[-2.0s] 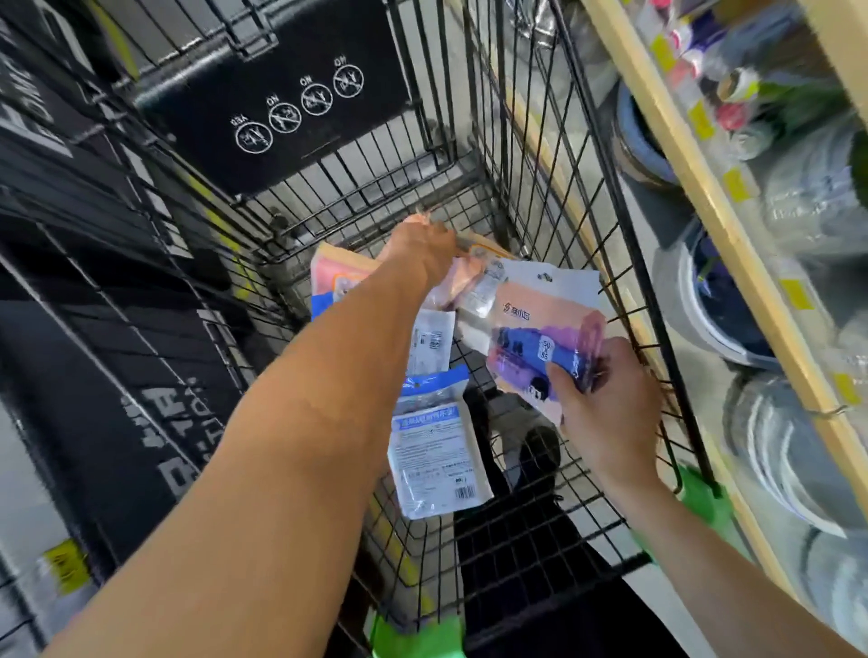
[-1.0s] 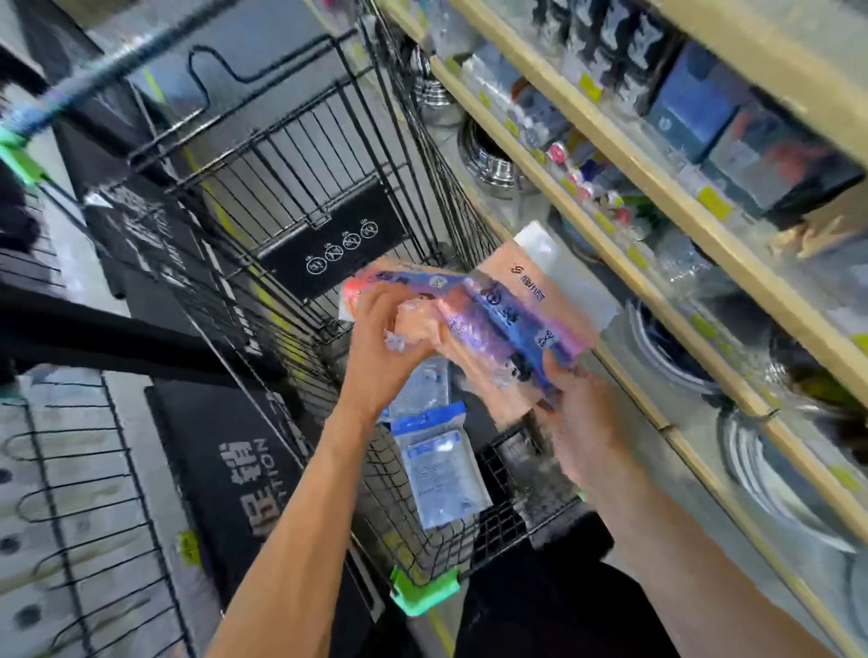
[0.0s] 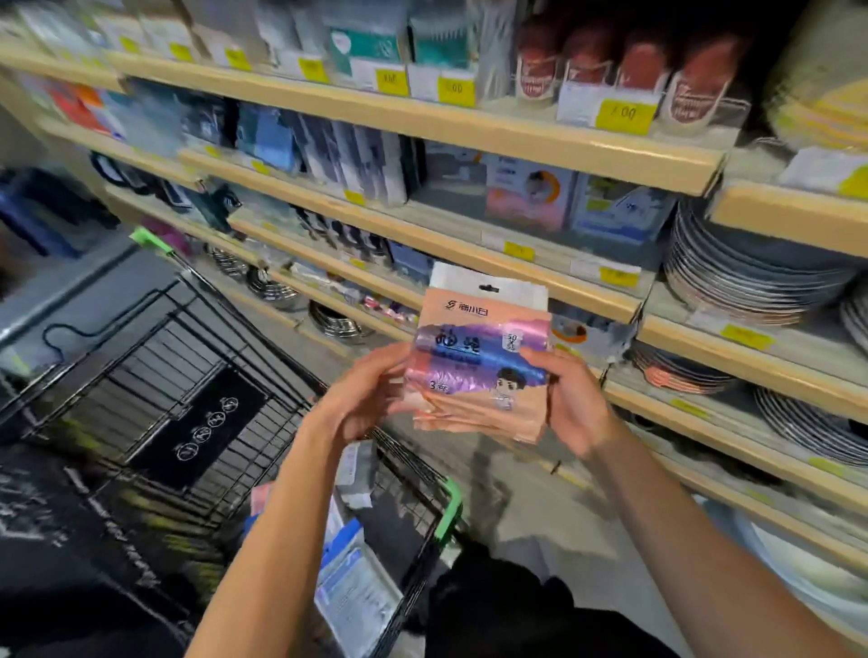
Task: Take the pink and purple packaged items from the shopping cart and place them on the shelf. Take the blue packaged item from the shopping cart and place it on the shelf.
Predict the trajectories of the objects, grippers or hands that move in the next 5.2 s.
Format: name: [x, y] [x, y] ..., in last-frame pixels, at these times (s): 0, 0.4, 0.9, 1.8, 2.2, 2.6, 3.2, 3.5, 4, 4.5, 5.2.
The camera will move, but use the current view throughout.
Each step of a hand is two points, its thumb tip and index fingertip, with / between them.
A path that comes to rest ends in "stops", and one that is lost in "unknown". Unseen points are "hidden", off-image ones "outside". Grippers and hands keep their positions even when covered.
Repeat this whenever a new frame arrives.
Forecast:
pink and purple bag pack: [481, 353] [524, 290] [507, 202] [519, 200] [502, 205] stops
blue and white bag pack: [355, 590] [355, 590] [355, 590] [355, 590] [355, 590] [355, 590] [356, 572] [358, 545] [371, 500] [384, 485] [363, 474]
blue and white bag pack: [295, 511] [295, 511] [295, 511] [295, 511] [295, 511] [295, 511] [295, 511] [295, 511] [280, 507] [291, 507] [270, 459]
left hand: [421, 349]/[425, 356] [471, 293]/[483, 285] [471, 176]/[484, 199] [489, 199]/[481, 195] [411, 262]/[412, 254] [297, 464]/[299, 462] [361, 567]/[350, 590] [356, 531]/[354, 544] [318, 506]/[330, 510] [309, 499]/[319, 509] [286, 473]/[293, 486]
right hand: [515, 358]/[505, 351] [563, 293]/[551, 288] [534, 178]/[558, 205] [568, 218]/[585, 230] [497, 264]/[497, 263] [353, 410]/[361, 421] [379, 561]/[395, 540] [351, 557]/[360, 541] [367, 505]/[373, 494] [381, 496]/[391, 488] [361, 491]/[374, 479]

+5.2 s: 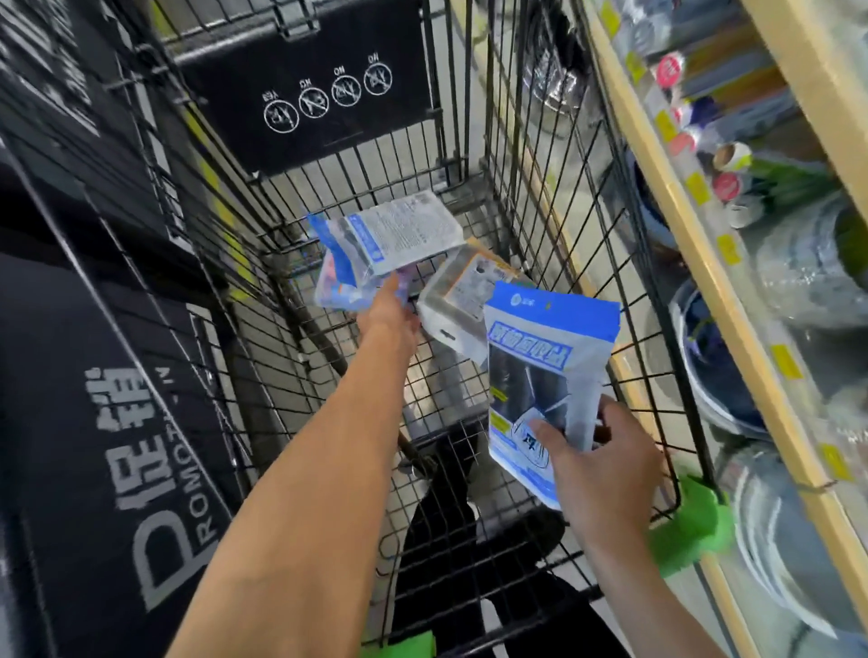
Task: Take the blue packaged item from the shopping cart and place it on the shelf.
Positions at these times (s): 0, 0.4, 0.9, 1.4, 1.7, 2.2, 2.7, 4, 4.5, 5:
blue and white bag pack: [542, 389] [524, 352] [536, 357] [514, 410] [511, 409] [530, 364] outside hidden hidden hidden
blue and white bag pack: [389, 236] [389, 234] [351, 248] [463, 330] [453, 330] [420, 315] [674, 242] hidden hidden hidden
left hand: [400, 272]/[393, 290] [375, 244]/[388, 251] [344, 235]/[335, 240] [457, 315]/[421, 309] [441, 348]/[420, 336] [435, 347]/[427, 330] [800, 370]/[827, 367] unknown
right hand: [531, 419]/[563, 416] [511, 373]/[535, 372] [520, 373]/[547, 373] [504, 406]/[521, 414] [500, 412]/[517, 414] [520, 393]/[536, 387] outside unknown

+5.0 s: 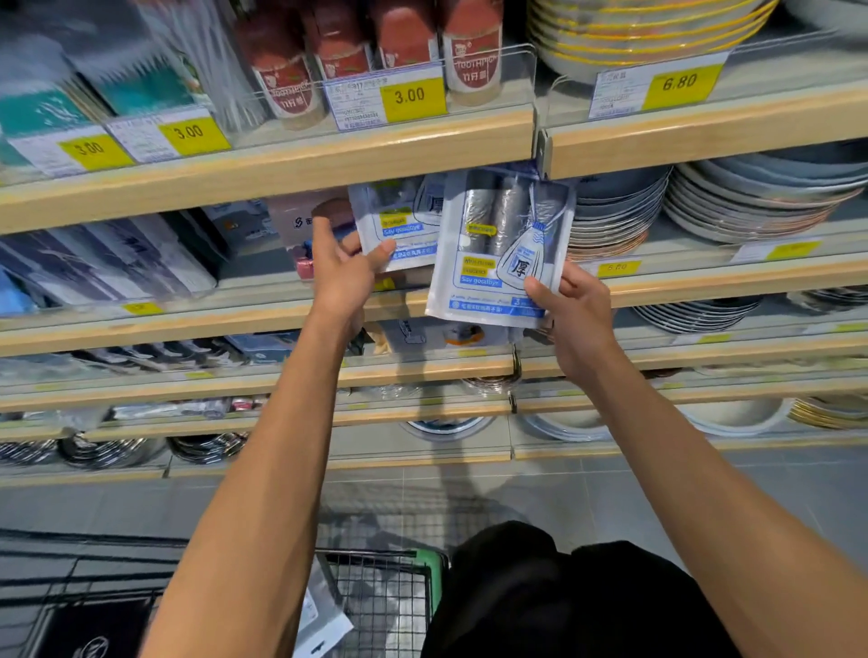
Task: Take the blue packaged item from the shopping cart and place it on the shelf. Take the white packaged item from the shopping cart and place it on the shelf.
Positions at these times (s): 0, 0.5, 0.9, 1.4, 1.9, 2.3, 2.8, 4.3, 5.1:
blue and white bag pack: [502, 244] [524, 243] [473, 231] [442, 213] [445, 216] [450, 223] [460, 214] stops
blue and white bag pack: [400, 221] [434, 221] hidden hidden hidden hidden hidden hidden hidden
white and gray bag pack: [320, 613] [320, 613] [320, 613] [320, 613] [320, 613] [320, 613] [320, 613] [266, 632] [248, 641]
left hand: [391, 250]/[352, 227] [412, 243]/[404, 245] [453, 286]/[441, 262] [421, 236]/[402, 237] [437, 243]/[402, 258] [440, 248]/[414, 244] [350, 409]/[344, 406] outside [238, 649]/[238, 650]
right hand: [524, 284]/[524, 266] [543, 284]/[550, 261] [494, 255]/[501, 234] [464, 198]/[495, 192] [482, 222]/[505, 233] [487, 245]/[507, 232] [390, 355]/[405, 358] [329, 609]/[292, 599] [284, 636]/[276, 603]

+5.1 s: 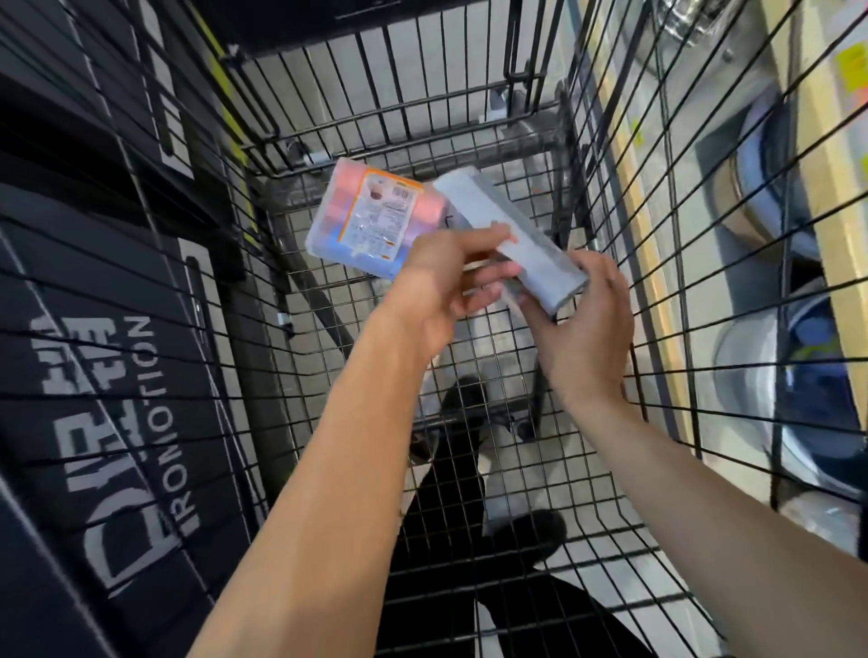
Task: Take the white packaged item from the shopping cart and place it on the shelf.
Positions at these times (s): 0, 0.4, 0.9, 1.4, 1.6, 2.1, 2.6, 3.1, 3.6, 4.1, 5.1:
white and gray bag pack: [509, 241] [537, 263] [545, 282] [549, 296] [553, 301] [546, 302] [697, 281] hidden hidden hidden hidden
white and pink bag pack: [376, 220] [385, 224] [408, 191] [408, 195] [409, 193] [422, 192] [379, 180] hidden hidden hidden hidden
left hand: [502, 232]/[505, 237] [359, 275]/[349, 197] [372, 246]/[375, 207] [374, 255]/[389, 187] [382, 243]/[405, 163] [396, 201]/[378, 153] [409, 121]/[418, 139] unknown
right hand: [515, 295]/[559, 261] [533, 295]/[564, 298] [537, 310]/[570, 310] [545, 321]/[579, 319] [550, 325]/[583, 320] [540, 329]/[572, 322] [719, 339]/[757, 304] unknown

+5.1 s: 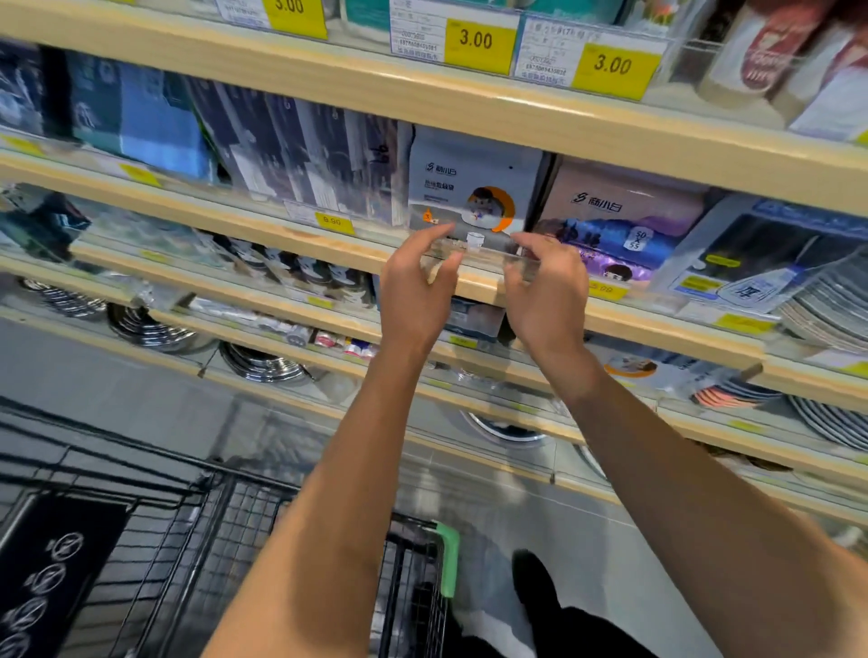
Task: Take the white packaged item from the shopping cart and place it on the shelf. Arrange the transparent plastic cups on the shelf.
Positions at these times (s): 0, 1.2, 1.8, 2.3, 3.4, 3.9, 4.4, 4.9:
black wire shopping cart: [176, 570] outside outside outside outside outside outside outside
left hand: [456, 251]/[452, 226] outside outside outside outside outside outside outside
right hand: [513, 267]/[515, 237] [381, 556]/[387, 537] [191, 478]/[188, 475] [8, 424]/[22, 403] outside outside outside outside

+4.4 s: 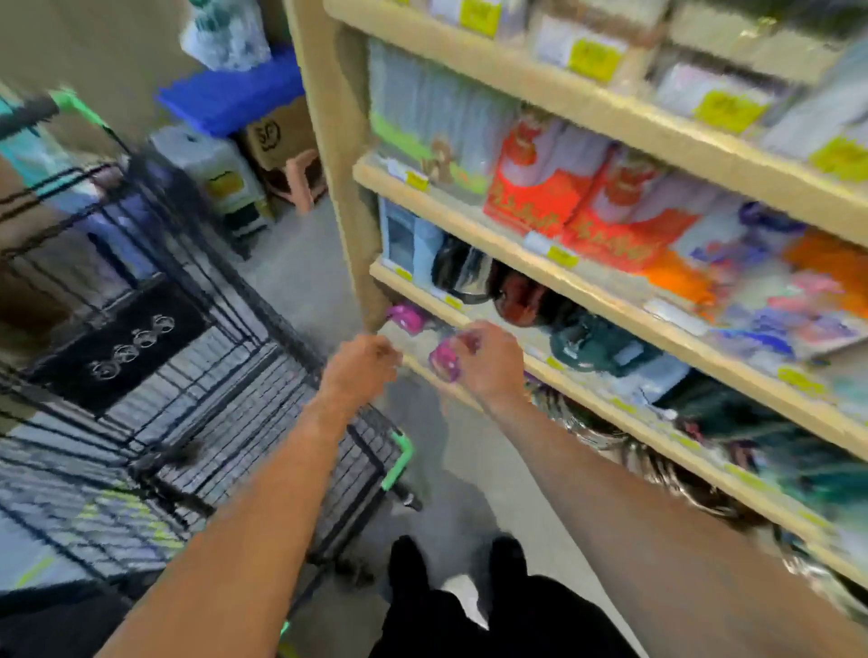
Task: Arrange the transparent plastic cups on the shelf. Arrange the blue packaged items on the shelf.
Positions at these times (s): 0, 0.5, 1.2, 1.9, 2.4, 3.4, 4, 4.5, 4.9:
left hand: [399, 362]/[399, 371] [739, 328]/[745, 332] [867, 335]/[859, 358] outside outside outside outside outside outside
right hand: [457, 343]/[454, 347] [831, 376]/[832, 381] outside outside outside outside outside outside outside

